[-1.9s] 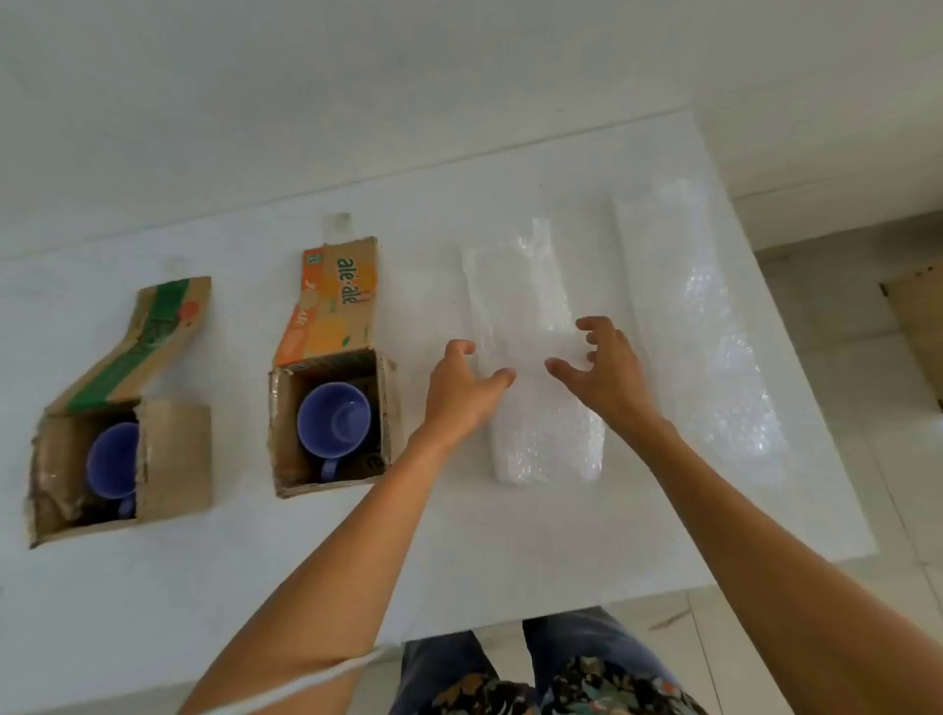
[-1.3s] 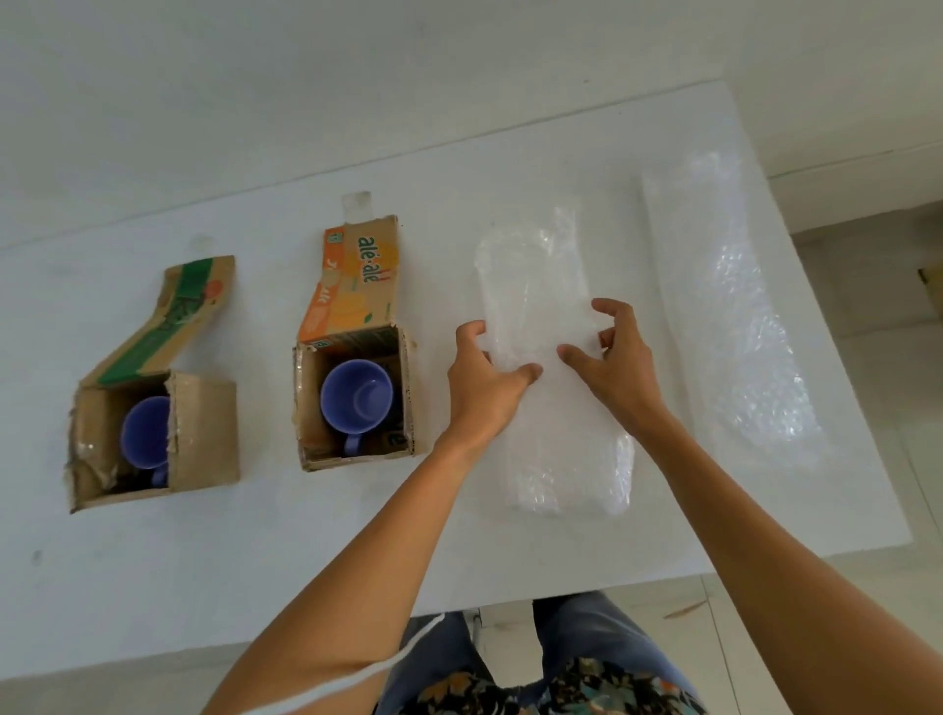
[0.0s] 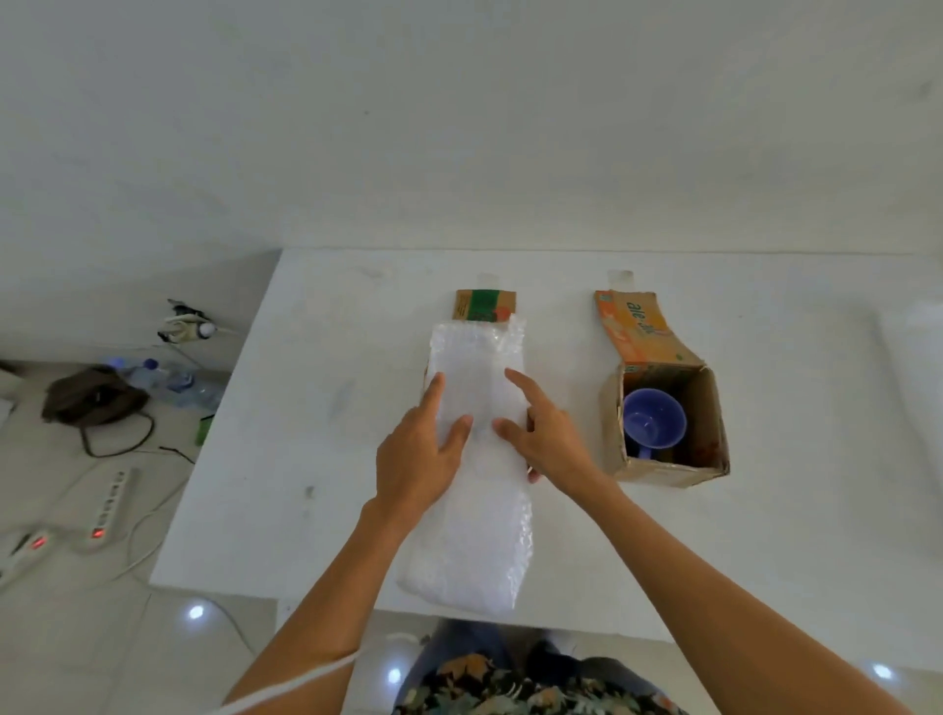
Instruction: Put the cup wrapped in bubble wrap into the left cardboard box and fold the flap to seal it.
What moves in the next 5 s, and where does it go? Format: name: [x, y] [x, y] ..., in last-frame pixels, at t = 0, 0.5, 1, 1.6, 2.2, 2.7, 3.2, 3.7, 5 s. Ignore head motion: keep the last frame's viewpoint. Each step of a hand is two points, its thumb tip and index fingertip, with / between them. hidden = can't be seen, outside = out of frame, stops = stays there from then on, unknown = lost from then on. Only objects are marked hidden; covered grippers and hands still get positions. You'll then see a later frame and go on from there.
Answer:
folded bubble wrap sheet: [474, 464] [464, 468] [472, 482] [473, 482] [468, 483] [470, 475] [469, 430] [460, 397] [469, 396]
left hand: [465, 411]/[433, 368] [453, 411]/[443, 372] [471, 410]/[449, 350] [474, 416]/[453, 357] [463, 415]/[445, 387] [443, 409]/[433, 439] [413, 433]/[445, 411] [432, 424]/[439, 378] [451, 402]/[426, 370]
right hand: [495, 419]/[507, 368] [482, 429]/[494, 367] [477, 437]/[495, 367] [468, 439]/[493, 379] [508, 417]/[485, 400] [521, 472]/[487, 429] [481, 433]/[505, 409] [462, 417]/[495, 384] [495, 360]/[512, 346]

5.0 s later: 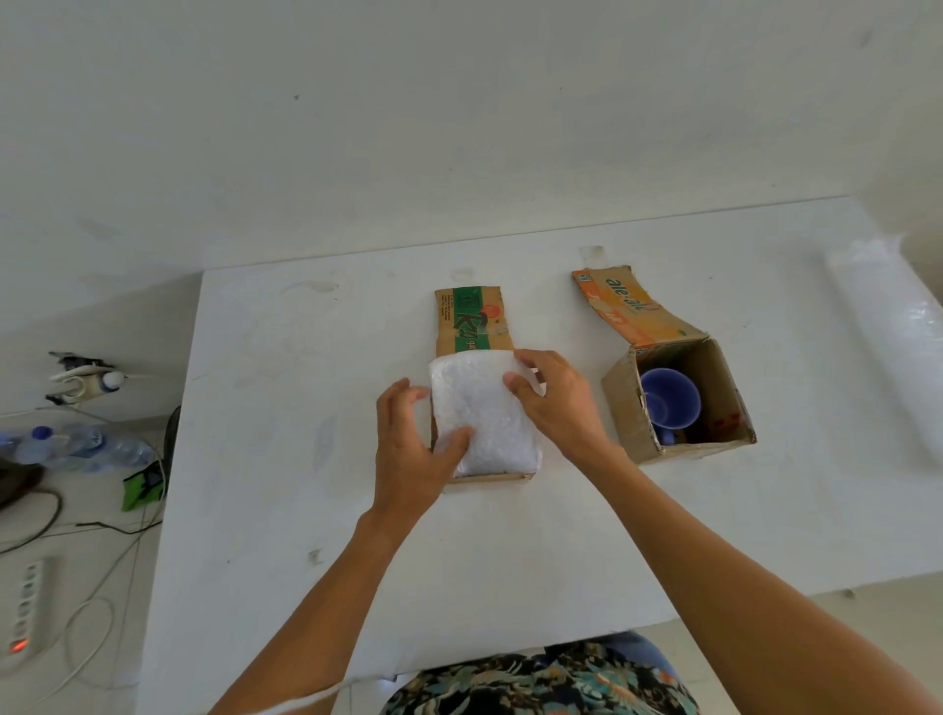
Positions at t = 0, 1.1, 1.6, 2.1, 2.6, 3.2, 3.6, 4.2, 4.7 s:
left hand: [470, 426]/[431, 395] [450, 378]/[436, 369] [448, 391]/[438, 374] [453, 442]/[432, 407] [440, 398]/[437, 399] [452, 378]/[441, 393] stops
right hand: [507, 371]/[517, 350] [500, 372]/[511, 381] [504, 374]/[529, 370] [502, 375]/[523, 374] [505, 372]/[524, 374] [516, 378]/[525, 388] [514, 381]/[525, 392] [510, 432]/[526, 416] [517, 448]/[520, 419]

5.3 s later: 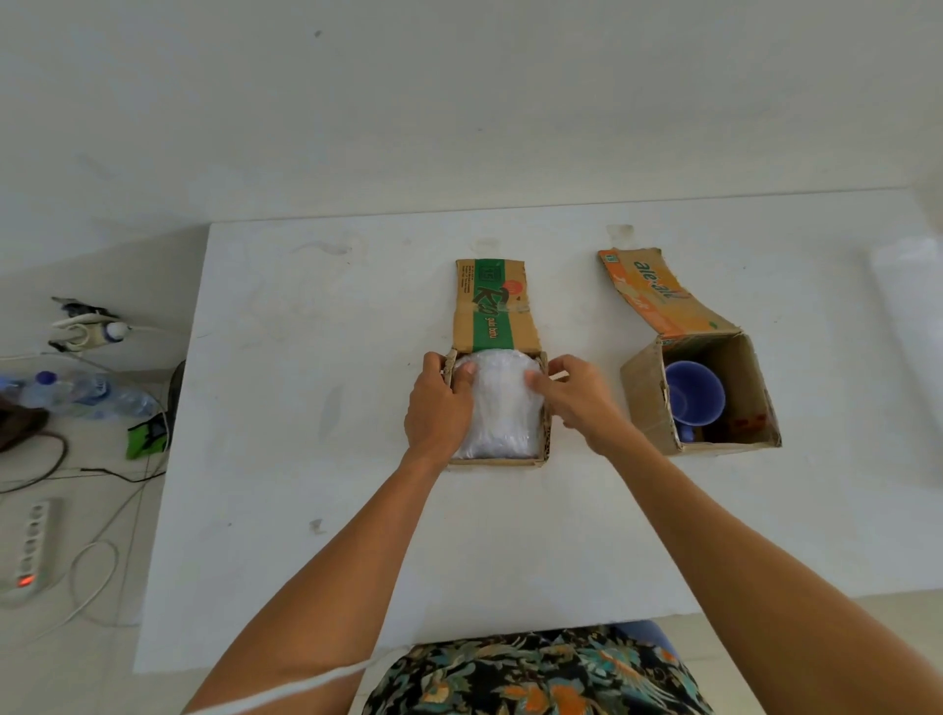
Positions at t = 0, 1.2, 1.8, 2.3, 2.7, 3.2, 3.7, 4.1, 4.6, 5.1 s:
cardboard box with green-striped flap: [498, 402] [498, 402] [498, 402] [498, 402] [498, 402] [493, 408] [494, 405] [494, 402] [494, 394] [506, 427]
left hand: [465, 360]/[453, 375] [494, 356]/[453, 362] [473, 358]/[452, 368] [472, 358]/[451, 369] [478, 358]/[454, 368] [462, 390]/[449, 381] [461, 388]/[448, 382] [462, 391]/[447, 383] [465, 385]/[451, 379] [436, 366]/[467, 377]
right hand: [528, 368]/[541, 372] [519, 365]/[532, 375] [515, 361]/[537, 378] [497, 430]/[539, 380] [492, 441]/[537, 384] [526, 386]/[533, 394] [524, 374]/[534, 389] [521, 331]/[524, 340] [528, 333]/[527, 330] [541, 382]/[527, 358]

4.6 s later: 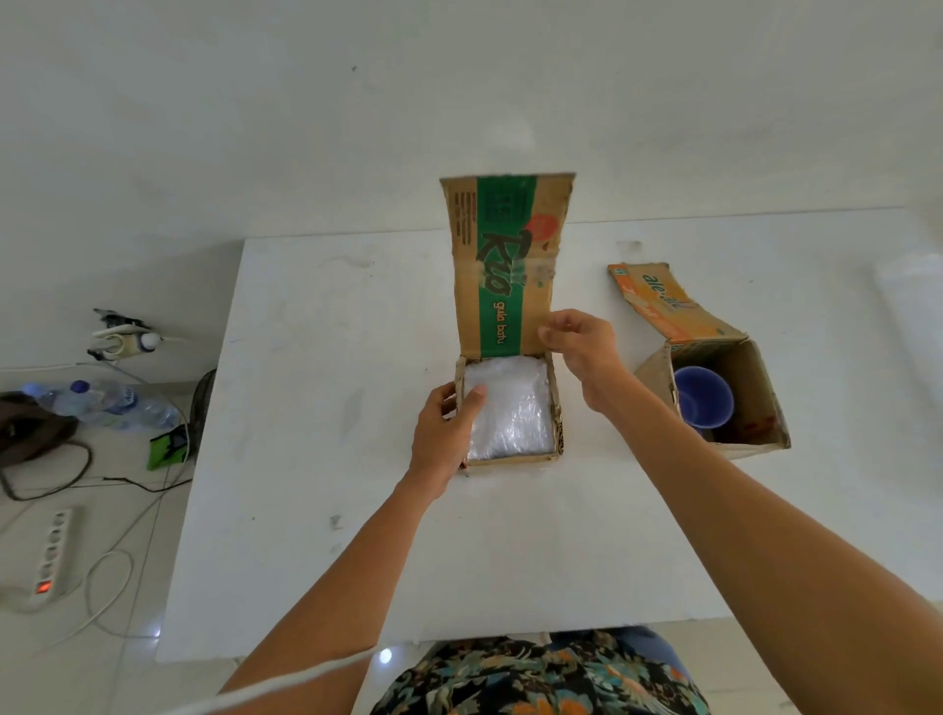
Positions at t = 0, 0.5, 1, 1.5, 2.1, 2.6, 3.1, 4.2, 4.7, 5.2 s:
cardboard box with green-striped flap: [508, 395] [519, 426] [510, 434] [515, 425] [508, 405] [508, 400] [506, 387] stops
left hand: [481, 385]/[467, 381] [455, 364]/[483, 378] [482, 413]/[482, 408] [493, 401]/[481, 400] [498, 371]/[490, 388] [498, 360]/[489, 380] [485, 342]/[490, 378] [485, 340]/[485, 386] stops
right hand: [541, 336]/[540, 332] [553, 381]/[540, 358] [562, 410]/[538, 375] [531, 414]/[548, 361] [574, 460]/[549, 475] [525, 510]/[530, 523] [522, 482]/[521, 495] [514, 432]/[520, 450] [541, 437]/[530, 437] [555, 403]/[527, 423]

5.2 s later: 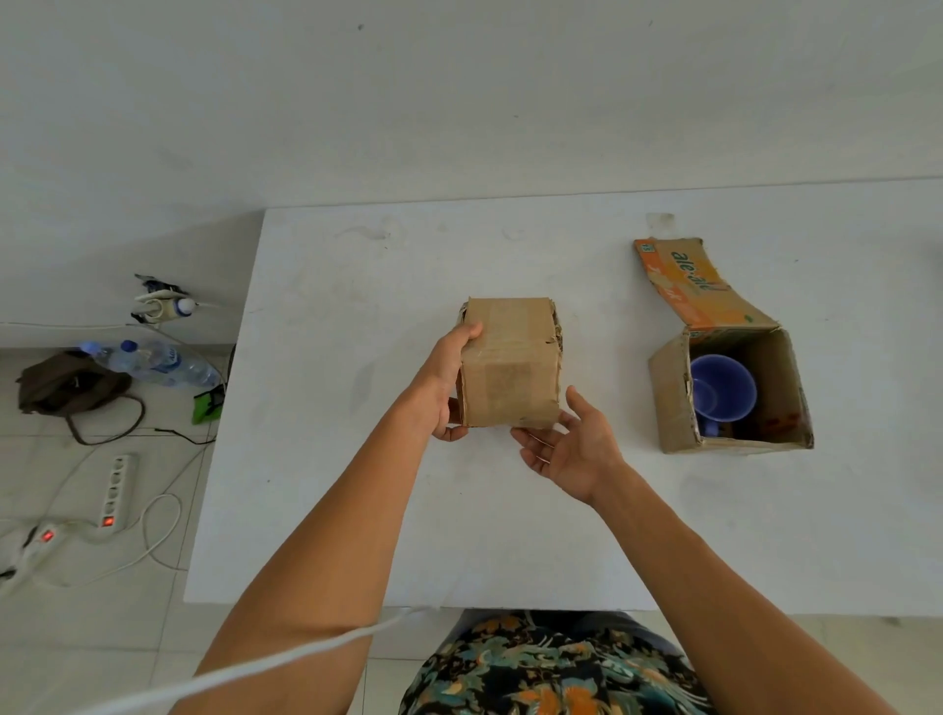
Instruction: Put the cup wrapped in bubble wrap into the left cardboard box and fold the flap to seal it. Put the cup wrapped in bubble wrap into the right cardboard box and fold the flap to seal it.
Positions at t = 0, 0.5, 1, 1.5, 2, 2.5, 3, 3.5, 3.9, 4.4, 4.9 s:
long bubble wrap sheet: outside outside outside outside outside outside outside outside outside outside [781, 453]
cardboard box with green-striped flap: [510, 364] [512, 390] [511, 396] [488, 400] stops
left hand: [488, 326]/[487, 367] [487, 382]/[487, 394] [485, 391]/[459, 368] [560, 374]/[525, 332] [786, 400]/[752, 356] outside/[919, 361] outside outside outside outside/[902, 387] [800, 382]/[772, 393]
right hand: [561, 388]/[532, 406] [564, 419]/[542, 418] [574, 406]/[565, 397] [632, 390]/[635, 374] [860, 407]/[860, 395] outside outside outside outside outside [857, 391]/[846, 379]

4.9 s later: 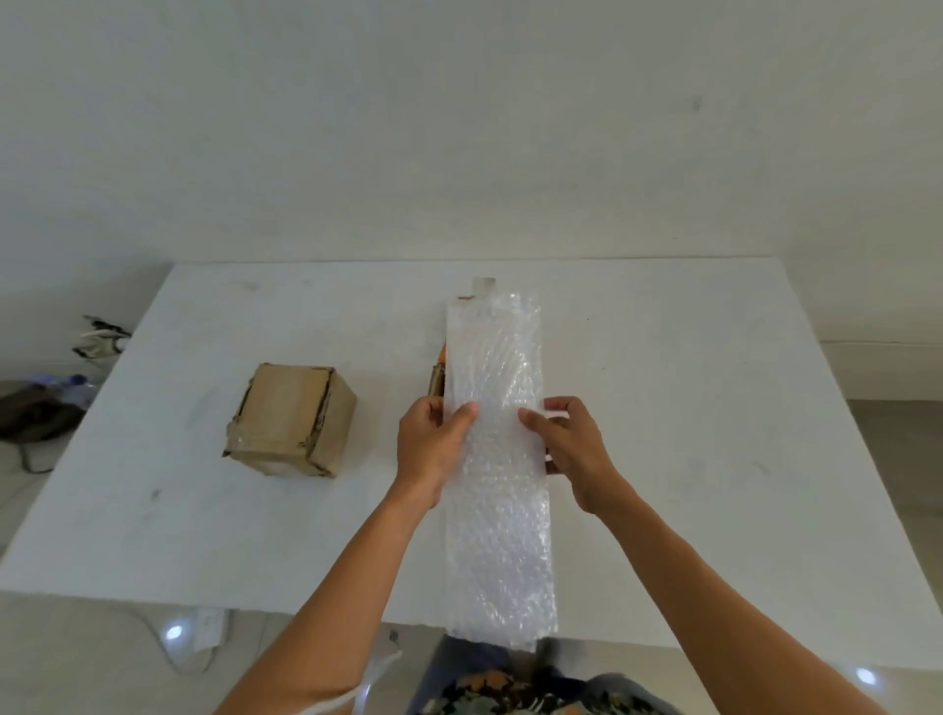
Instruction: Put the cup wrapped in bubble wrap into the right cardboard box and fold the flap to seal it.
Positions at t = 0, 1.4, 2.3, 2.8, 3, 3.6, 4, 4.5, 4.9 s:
long bubble wrap sheet: [498, 469] [473, 506] [472, 518] [474, 519] [473, 521] [466, 509] [476, 519] [486, 475] [486, 438]
left hand: [473, 399]/[461, 409] [473, 433]/[450, 374] [476, 444]/[454, 370] [475, 444]/[457, 373] [471, 443]/[448, 375] [441, 436]/[437, 446] [420, 437]/[444, 441] [441, 468]/[443, 443] [452, 460]/[457, 401]
right hand: [519, 409]/[538, 403] [485, 421]/[501, 367] [486, 432]/[497, 384] [483, 435]/[500, 385] [487, 435]/[499, 396] [519, 440]/[495, 432] [513, 490]/[489, 437] [495, 469]/[485, 429] [490, 448]/[505, 403]

